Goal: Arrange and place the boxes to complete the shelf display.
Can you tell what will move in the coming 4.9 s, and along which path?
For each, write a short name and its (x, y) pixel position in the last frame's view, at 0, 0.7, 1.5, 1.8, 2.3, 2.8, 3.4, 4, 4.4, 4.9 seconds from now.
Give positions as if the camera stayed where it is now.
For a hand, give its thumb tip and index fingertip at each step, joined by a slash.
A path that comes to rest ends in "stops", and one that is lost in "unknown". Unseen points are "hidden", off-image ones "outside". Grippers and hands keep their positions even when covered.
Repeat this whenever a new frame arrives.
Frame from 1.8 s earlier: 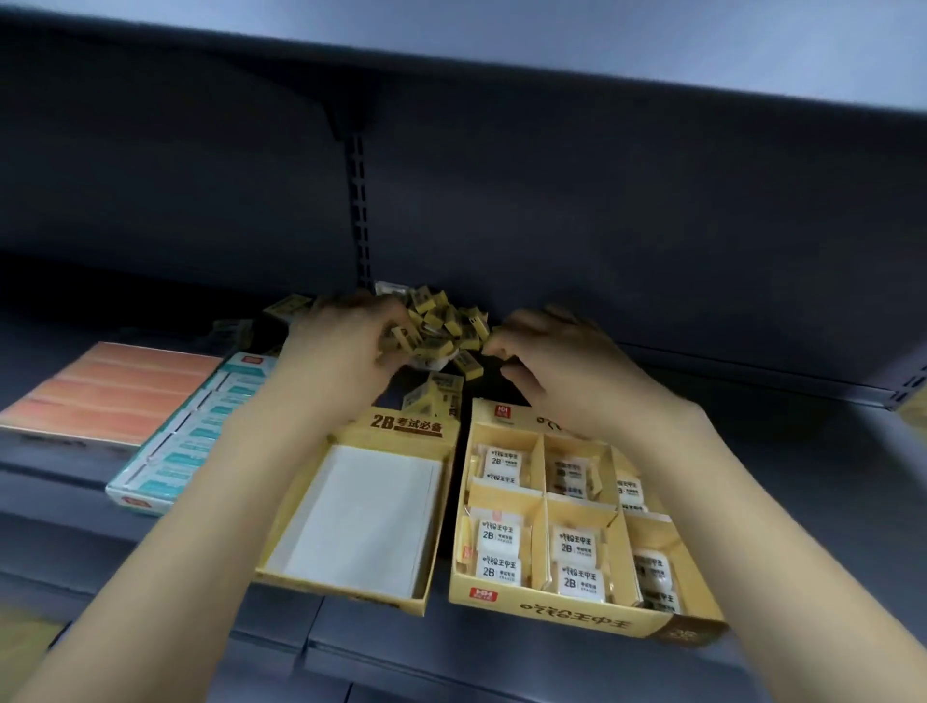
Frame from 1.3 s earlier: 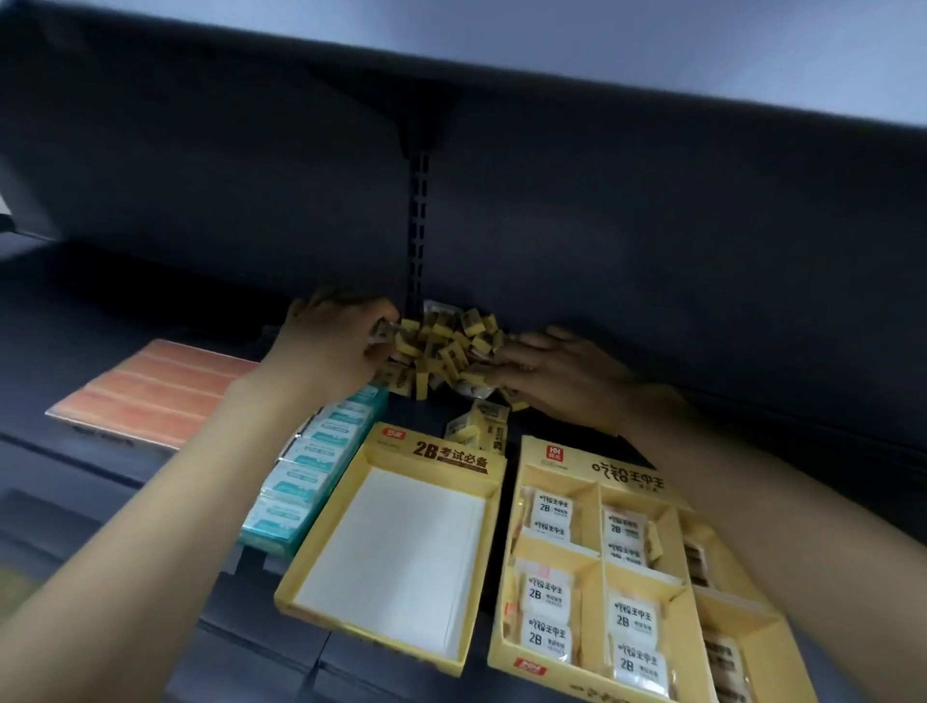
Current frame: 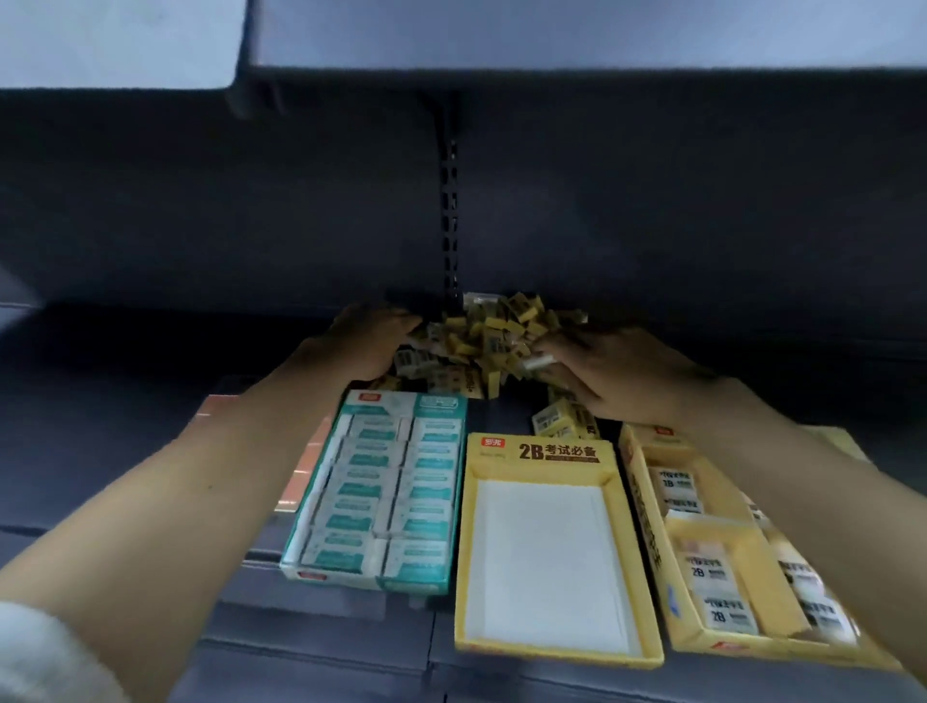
white 2B eraser pack in clear wrap: (537, 362) (569, 354) (805, 425) (841, 454) (825, 453) (847, 440) (846, 426) (838, 495) (813, 492) (815, 492)
white 2B eraser pack in clear wrap: hidden (414, 330) (643, 411) (726, 459) (714, 444) (709, 470) (662, 477) (729, 478) (703, 487) outside
left hand: (395, 340)/(423, 311) (401, 325)/(410, 322) (640, 381)/(646, 339) (709, 432)/(753, 404) (698, 439)/(728, 394) (701, 465)/(698, 473) (670, 469)/(680, 439) (741, 466)/(737, 437) (719, 473)/(712, 445) outside
right hand: (555, 371)/(539, 342) (593, 370)/(578, 348) (814, 434)/(798, 382) (844, 468)/(830, 418) (841, 485)/(844, 436) (861, 452)/(862, 410) (865, 430)/(843, 395) (845, 491)/(835, 479) (829, 484)/(823, 453) (923, 439)/(899, 422)

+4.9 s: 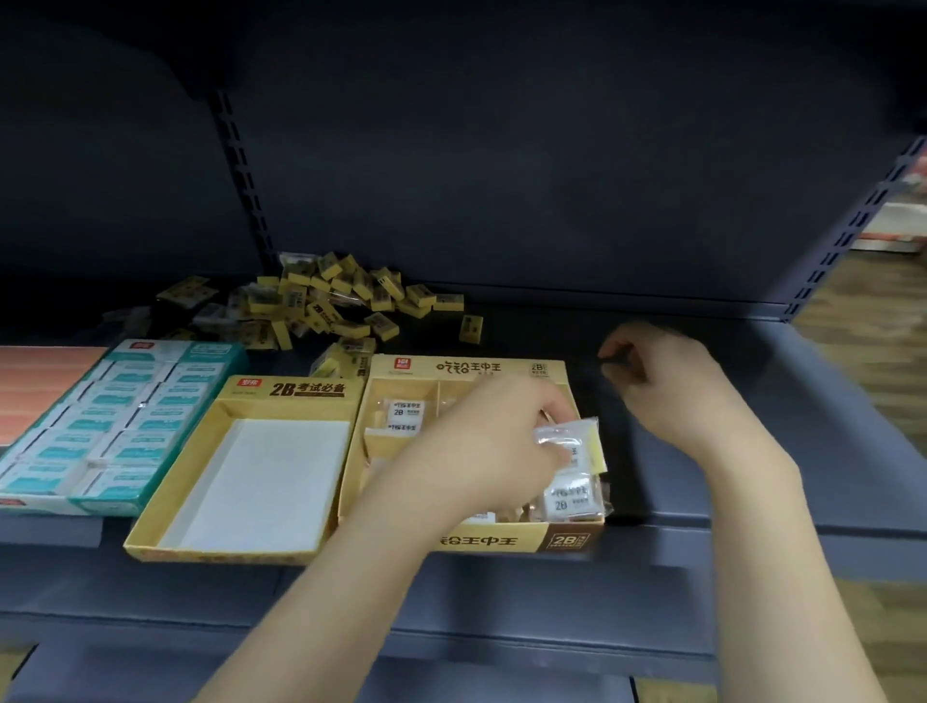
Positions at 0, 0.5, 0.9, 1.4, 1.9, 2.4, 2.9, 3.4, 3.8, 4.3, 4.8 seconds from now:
white 2B eraser pack in clear wrap: (571, 471) (557, 489) (544, 487) stops
left hand: (571, 437)/(589, 418) (570, 477)/(568, 454) (552, 461)/(564, 389) (456, 337)/(451, 319) (246, 321)/(249, 296) (174, 312)/(177, 276) (170, 301)/(170, 268) (201, 308)/(204, 286) (206, 321)/(213, 307) (221, 315)/(224, 300) (232, 287)/(244, 266)
right hand: (609, 364)/(597, 351) (599, 374)/(586, 367) (572, 357)/(554, 348) (475, 312)/(458, 302) (381, 286)/(343, 261) (345, 305)/(336, 280) (351, 301)/(371, 273) (348, 290)/(350, 282) (382, 322)/(376, 292) (395, 311)/(387, 287) (396, 292)/(370, 264)

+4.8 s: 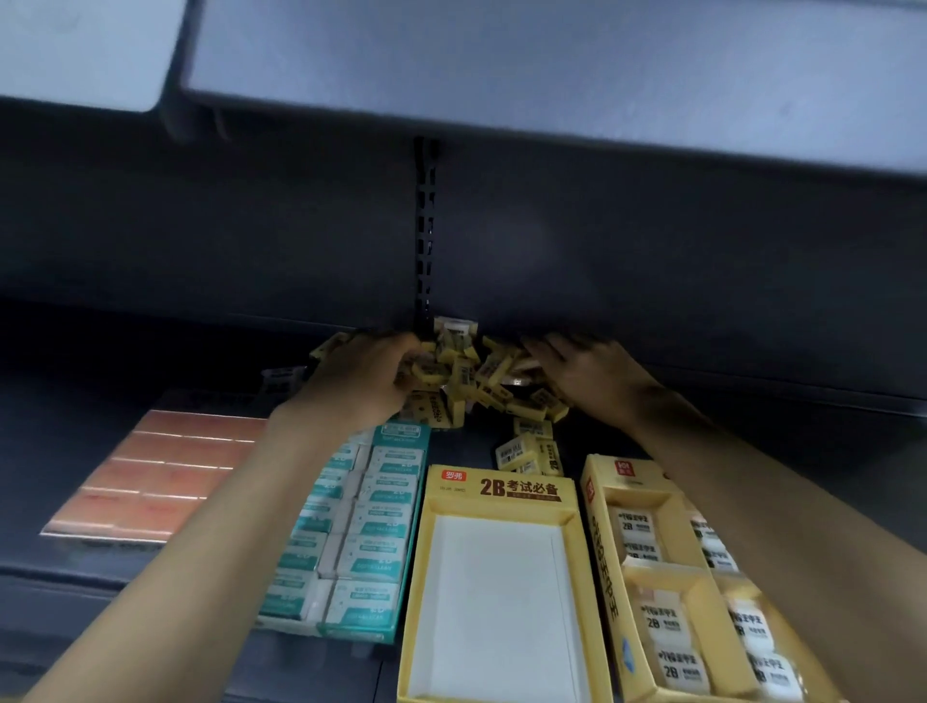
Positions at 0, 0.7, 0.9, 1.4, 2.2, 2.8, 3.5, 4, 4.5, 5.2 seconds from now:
white 2B eraser pack in clear wrap: hidden hidden hidden (426, 411) (428, 379) (496, 359) (636, 456) (708, 476) (671, 521) (646, 525)
white 2B eraser pack in clear wrap: (521, 371) (537, 382) (539, 391) (548, 396) (563, 389) (662, 399) (782, 456) (846, 500) (817, 521) (726, 540)
left hand: (420, 363)/(426, 338) (429, 406)/(452, 385) (429, 423)/(456, 401) (417, 405)/(454, 395) (417, 391)/(432, 369) (511, 366)/(492, 325) (620, 430)/(642, 409) (698, 454)/(715, 427) (660, 485)/(675, 464) (649, 493)/(649, 475)
right hand: (572, 372)/(543, 339) (581, 391)/(554, 365) (579, 399)/(553, 377) (582, 412)/(559, 381) (584, 406)/(573, 377) (674, 411)/(656, 379) (795, 455)/(773, 432) (854, 493)/(845, 478) (821, 507)/(838, 498) (727, 524)/(718, 508)

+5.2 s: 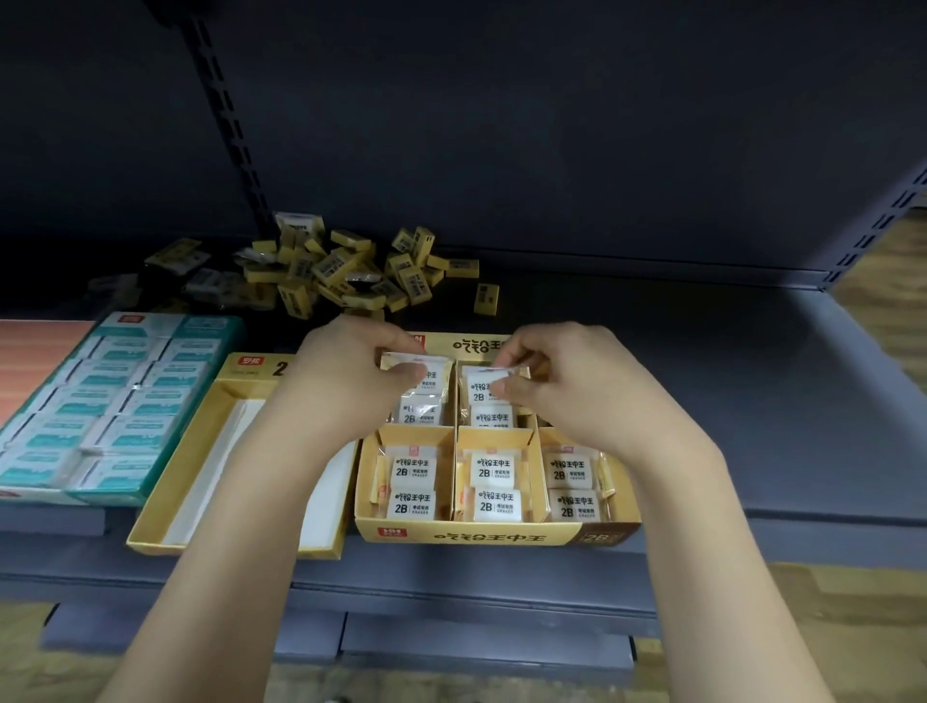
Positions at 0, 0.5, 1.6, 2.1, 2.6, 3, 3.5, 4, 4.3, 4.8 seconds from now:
small yellow 2B eraser: hidden hidden hidden hidden (352, 241) (260, 249) (155, 295) (158, 324) (181, 328) (204, 350)
small yellow 2B eraser: hidden hidden hidden hidden (418, 271) (373, 288) (287, 314) (302, 343) (303, 365) (309, 378)
left hand: (421, 359)/(430, 343) (424, 365)/(415, 328) (208, 270)/(207, 238) (331, 256)/(356, 221) (347, 295)/(363, 262) (285, 262)/(281, 242) (165, 294)/(174, 269) (172, 326)/(163, 288) (188, 337)/(184, 294) (206, 355)/(209, 321)
right hand: (487, 380)/(485, 367) (477, 338)/(481, 324) (406, 285)/(368, 264) (423, 289)/(390, 272) (413, 267)/(402, 254) (360, 283)/(363, 266) (259, 327)/(250, 282) (276, 354)/(262, 313) (258, 364)/(269, 336) (292, 384)/(251, 369)

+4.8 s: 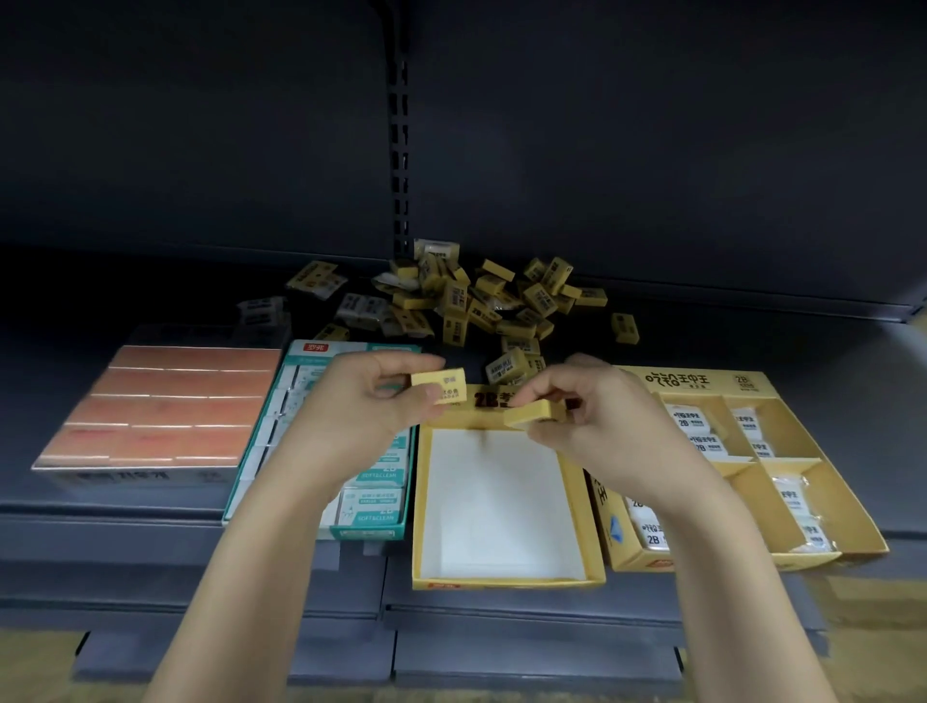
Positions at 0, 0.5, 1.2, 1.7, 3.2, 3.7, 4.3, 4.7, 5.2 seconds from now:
small yellow 2B eraser: (439, 386) (454, 438) (452, 429) stops
small yellow 2B eraser: (535, 413) (513, 448) (497, 437) stops
small yellow 2B eraser: hidden hidden hidden hidden hidden (452, 310) (399, 312) (396, 332) (438, 318)
small yellow 2B eraser: hidden hidden hidden hidden hidden hidden hidden (490, 290) (523, 273)
left hand: (445, 391)/(453, 359) (462, 422)/(470, 407) (455, 409)/(447, 390) (442, 416)/(443, 400) (458, 318)/(510, 283) (445, 311)/(469, 306) (400, 318)/(412, 295) (418, 324)/(410, 293) (463, 316)/(465, 272)
right hand: (527, 420)/(505, 407) (513, 441)/(491, 425) (494, 444)/(485, 422) (515, 430)/(490, 428) (568, 381)/(548, 346) (548, 317)/(501, 274) (522, 273)/(468, 257) (502, 290)/(478, 267) (507, 288)/(535, 278)

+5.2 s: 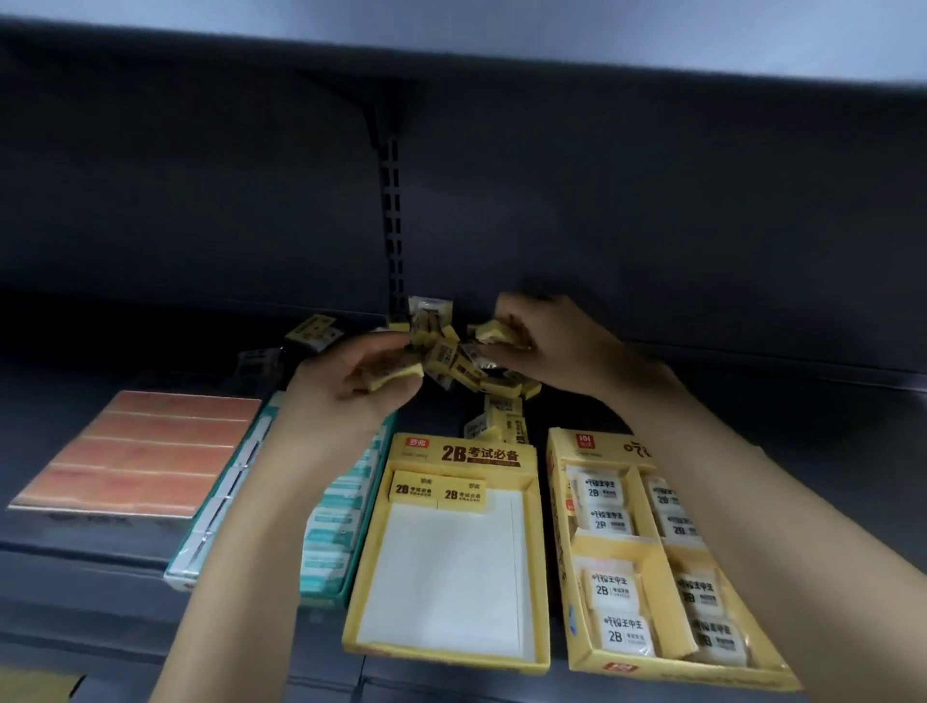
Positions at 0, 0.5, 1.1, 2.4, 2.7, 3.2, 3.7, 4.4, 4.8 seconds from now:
small yellow 2B eraser: (395, 377) (426, 390) (420, 400) (419, 493) (416, 517) stops
small yellow 2B eraser: (497, 333) (502, 400) (519, 448) (461, 489) (465, 489) (499, 492) (512, 497) stops
left hand: (423, 375)/(423, 333) (434, 369)/(453, 356) (454, 408)/(464, 368) (419, 475)/(434, 459) (419, 480)/(431, 479) (434, 520)/(448, 426) (441, 516)/(452, 413) (441, 518)/(460, 419) (443, 518)/(463, 417)
right hand: (482, 348)/(507, 339) (489, 404)/(477, 379) (507, 452)/(496, 399) (493, 472)/(464, 461) (504, 473)/(482, 465) (492, 483)/(476, 450) (485, 481)/(500, 398) (508, 480)/(523, 422) (509, 481)/(534, 409)

